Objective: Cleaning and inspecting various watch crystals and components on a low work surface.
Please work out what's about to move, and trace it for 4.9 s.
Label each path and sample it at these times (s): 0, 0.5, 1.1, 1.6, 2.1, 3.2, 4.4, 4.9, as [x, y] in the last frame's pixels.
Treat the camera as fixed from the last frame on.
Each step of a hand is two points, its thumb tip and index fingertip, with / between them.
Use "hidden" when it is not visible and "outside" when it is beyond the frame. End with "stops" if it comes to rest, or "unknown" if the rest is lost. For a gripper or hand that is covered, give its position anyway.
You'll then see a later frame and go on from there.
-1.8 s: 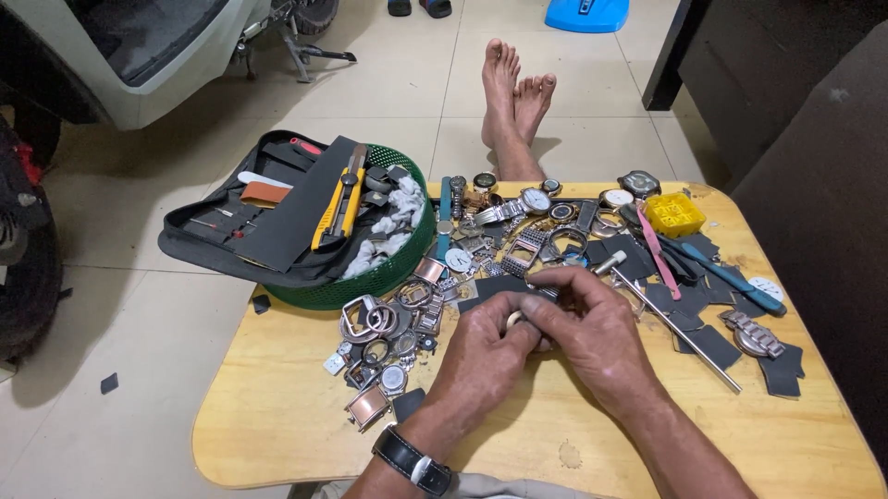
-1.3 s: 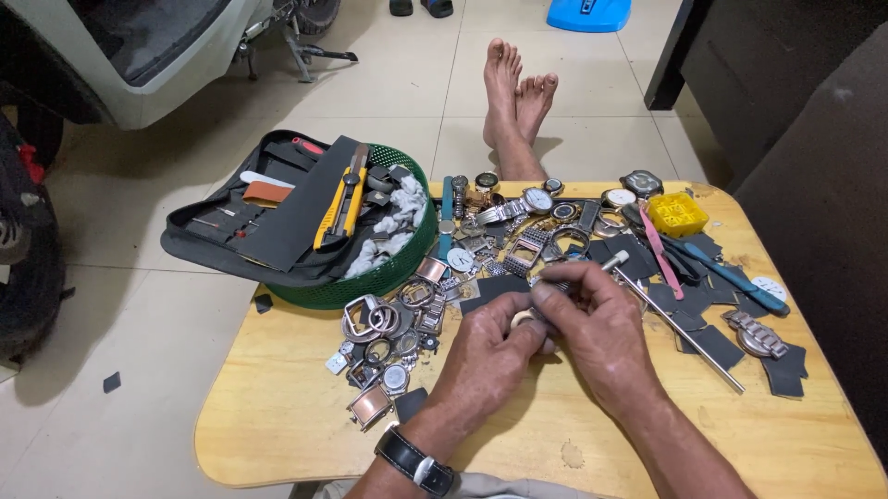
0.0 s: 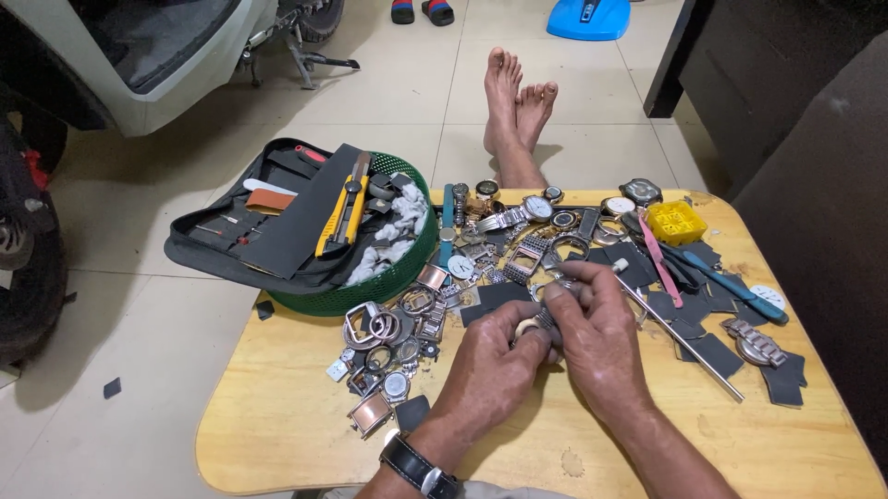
left hand: [542, 339]/[560, 325] [537, 333]/[555, 325] [542, 331]/[558, 329] [528, 339]/[549, 315] [530, 348]/[554, 313] [528, 341]/[552, 318] [531, 342]/[550, 314] [525, 337]/[546, 308]
right hand: [552, 296]/[560, 266] [531, 311]/[527, 292] [550, 296]/[557, 277] [535, 309]/[545, 271] [550, 295]/[551, 275] [536, 301]/[545, 270] [541, 296]/[544, 283] [533, 304]/[542, 270]

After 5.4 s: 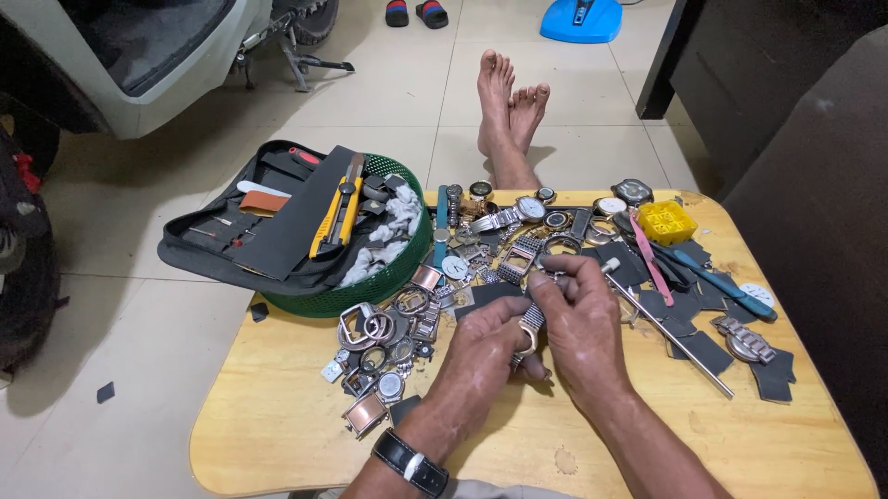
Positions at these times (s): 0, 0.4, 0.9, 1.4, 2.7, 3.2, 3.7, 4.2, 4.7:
left hand: [526, 338]/[542, 310] [520, 331]/[535, 297] [518, 335]/[541, 315] [518, 331]/[540, 303] [521, 336]/[537, 298] [524, 341]/[544, 305] [523, 315]/[537, 305] [526, 315]/[542, 310] [537, 326]/[547, 348]
right hand: [533, 283]/[543, 263] [525, 295]/[528, 263] [521, 296]/[522, 288] [526, 292]/[525, 276] [530, 289]/[543, 285] [530, 289]/[543, 268] [535, 289]/[545, 270] [522, 297]/[521, 288] [534, 295]/[540, 271]

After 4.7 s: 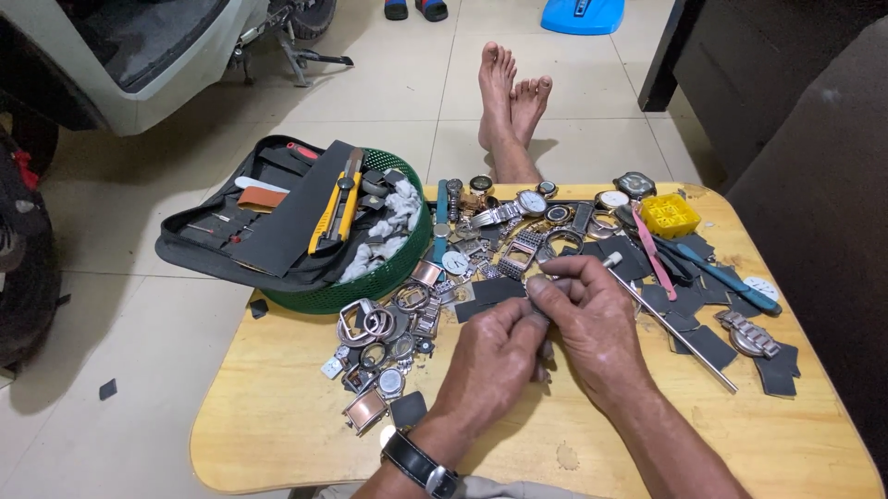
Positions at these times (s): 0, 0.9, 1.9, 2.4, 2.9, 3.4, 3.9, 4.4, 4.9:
gold-cased watch with metal link band: [538, 319] [552, 320] [537, 318] [532, 313] [537, 320] [536, 318] [526, 329] [537, 321] [525, 336]
left hand: [541, 322]/[551, 344] [549, 330]/[563, 338] [534, 322]/[553, 321] [530, 310]/[542, 321] [536, 321]/[553, 323] [535, 318]/[551, 325] [526, 311]/[540, 321] [533, 319]/[549, 330] [527, 311]/[540, 325]
right hand: [537, 291]/[544, 266] [546, 284]/[546, 267] [537, 288]/[541, 267] [538, 292]/[546, 278] [538, 290]/[547, 264] [538, 292]/[545, 262] [532, 296]/[542, 289] [539, 285]/[548, 272] [528, 292]/[540, 266]

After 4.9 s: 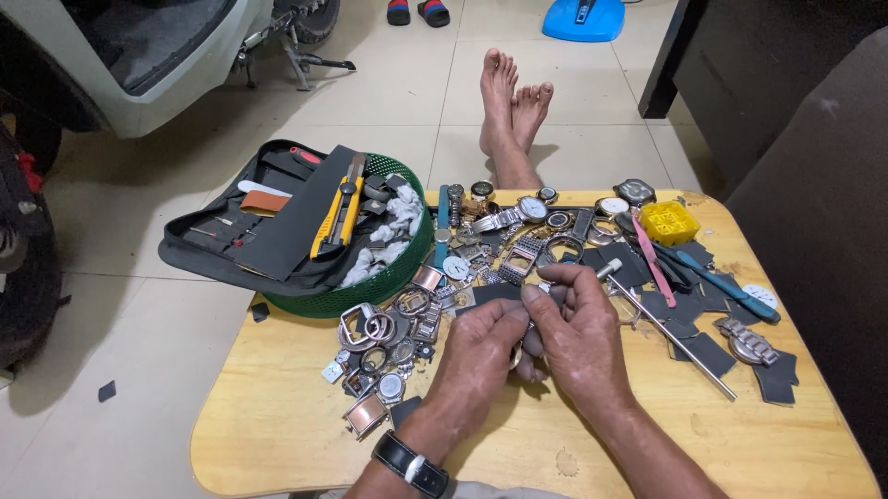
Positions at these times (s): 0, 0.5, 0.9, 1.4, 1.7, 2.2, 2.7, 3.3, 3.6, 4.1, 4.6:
gold-cased watch with metal link band: [524, 341] [529, 347] [534, 322] [536, 325] [536, 326] [520, 337] [522, 329] [536, 317] [537, 323] [534, 324] [530, 332]
left hand: [527, 316]/[539, 331] [536, 328]/[546, 329] [534, 325]/[546, 331] [538, 322]/[548, 332] [531, 318]/[543, 328] [519, 312]/[535, 312] [523, 311]/[540, 309] [536, 319]/[547, 325] stops

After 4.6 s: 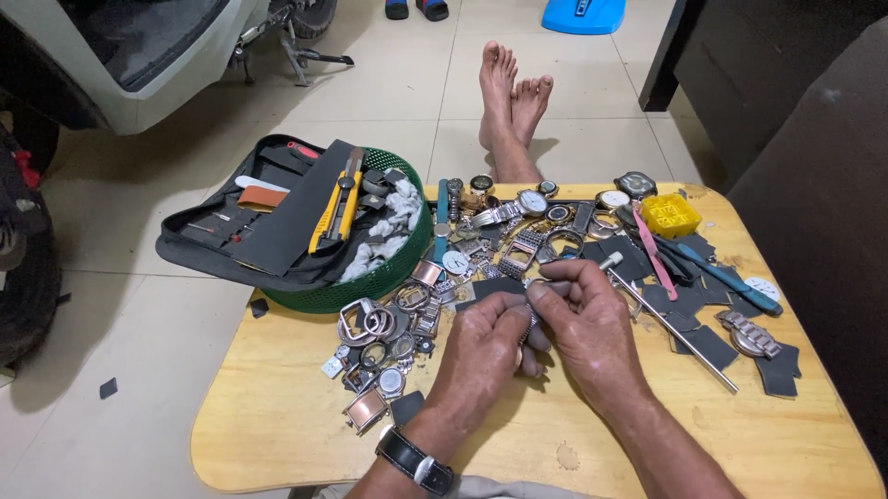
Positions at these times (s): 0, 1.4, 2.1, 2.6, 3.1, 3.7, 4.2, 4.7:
gold-cased watch with metal link band: [530, 326] [517, 342] [524, 340] [517, 346] [533, 342] [525, 344] [530, 336] [524, 331]
left hand: [527, 312]/[543, 320] [524, 318]/[544, 314] [532, 324]/[549, 307] [521, 332]/[541, 294] [535, 327]/[540, 294] [533, 316]/[545, 309] [528, 333]/[529, 278] [524, 337]/[510, 266]
right hand: [534, 297]/[541, 273] [527, 299]/[526, 277] [544, 286]/[552, 276] [535, 293]/[541, 270] [553, 284]/[564, 267] [536, 298]/[535, 283] [520, 306]/[519, 265] [520, 312]/[516, 292]

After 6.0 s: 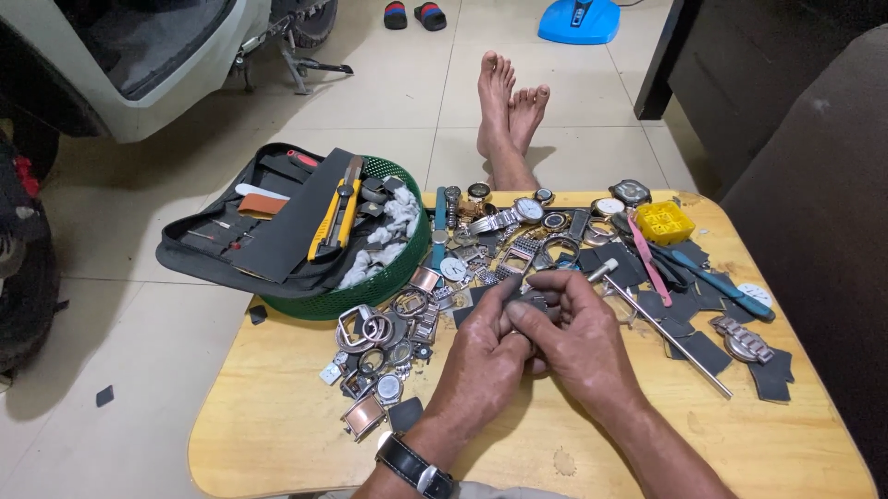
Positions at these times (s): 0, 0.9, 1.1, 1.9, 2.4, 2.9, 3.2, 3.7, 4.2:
gold-cased watch with metal link band: [520, 337] [527, 335] [519, 332] [540, 327] [528, 347] [505, 329] [503, 318] [503, 312] [509, 311]
small dark sandpaper square: [534, 306] [548, 296] [536, 313] [538, 302] [539, 296] [567, 300] [555, 337] stops
left hand: [524, 339]/[515, 277] [524, 341]/[515, 278] [521, 339]/[512, 277] [540, 332]/[550, 334] [529, 323]/[544, 331] [501, 304]/[509, 290] [512, 326]/[507, 279] [514, 316]/[504, 278] [518, 314]/[516, 283]
right hand: [514, 318]/[527, 282] [533, 299]/[536, 276] [518, 313]/[512, 299] [545, 294]/[564, 269] [533, 304]/[541, 278] [555, 303]/[564, 296] [622, 288]/[631, 284] [647, 260]/[654, 256] [678, 251]/[691, 238]

